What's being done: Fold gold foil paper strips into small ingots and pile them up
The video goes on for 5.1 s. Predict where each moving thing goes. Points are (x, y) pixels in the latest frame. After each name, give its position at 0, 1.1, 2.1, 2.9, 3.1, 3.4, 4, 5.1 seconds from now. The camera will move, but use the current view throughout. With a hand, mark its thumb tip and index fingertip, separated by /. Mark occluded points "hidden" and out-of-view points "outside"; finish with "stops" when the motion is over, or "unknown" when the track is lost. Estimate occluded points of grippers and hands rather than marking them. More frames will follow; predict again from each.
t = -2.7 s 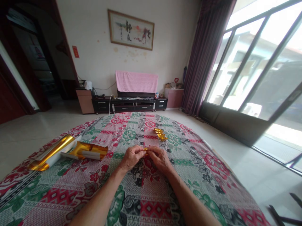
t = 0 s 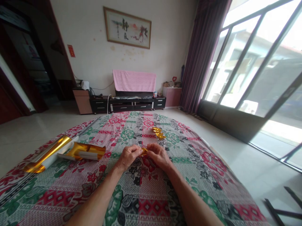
left hand: (142, 150)/(143, 152) (141, 149)/(142, 144) (143, 151)/(146, 150) (143, 152)/(146, 151) stops
right hand: (148, 151)/(147, 149) (147, 151)/(144, 150) (147, 153)/(145, 152) (147, 152)/(146, 154) (147, 153)/(146, 155) (147, 153)/(146, 155) (147, 153)/(146, 155) (147, 152)/(147, 153)

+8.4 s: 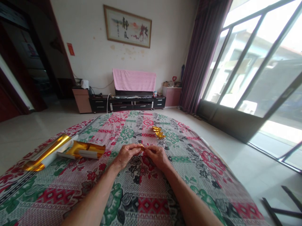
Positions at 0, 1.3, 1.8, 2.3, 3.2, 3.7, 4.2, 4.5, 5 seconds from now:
left hand: (141, 149)/(143, 146) (143, 152)/(145, 150) (143, 150)/(144, 152) (143, 150)/(144, 153) (141, 148)/(143, 147) (142, 149)/(143, 144) (142, 149)/(143, 143) (142, 149)/(144, 149) (140, 146)/(142, 149)
right hand: (146, 151)/(143, 150) (146, 152)/(144, 154) (146, 153)/(143, 155) (145, 152)/(144, 157) (147, 150)/(147, 153) (147, 149)/(145, 151) stops

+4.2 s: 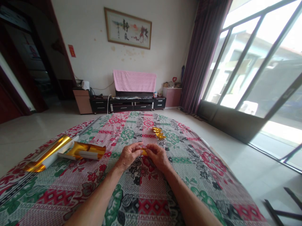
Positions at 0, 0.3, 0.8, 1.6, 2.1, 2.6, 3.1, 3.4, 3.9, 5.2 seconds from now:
small folded gold foil piece: (144, 152) (144, 153) (143, 151) (144, 145) (143, 147) (143, 149) (143, 145) (143, 145) (140, 146) (143, 147)
left hand: (142, 150)/(143, 144) (142, 150)/(144, 150) (140, 147)/(142, 150) (142, 148)/(143, 148) (140, 148)/(142, 148) (140, 145)/(143, 149) (143, 149)/(145, 148) (142, 148)/(145, 147) (139, 149)/(142, 143) (141, 149)/(145, 144)
right hand: (146, 150)/(146, 149) (146, 151)/(146, 150) (148, 148)/(146, 150) (149, 146)/(149, 152) (146, 150)/(147, 157) (145, 152)/(147, 158) (146, 150)/(147, 155) (146, 150)/(146, 154) (142, 150)/(143, 148) (145, 153)/(142, 142)

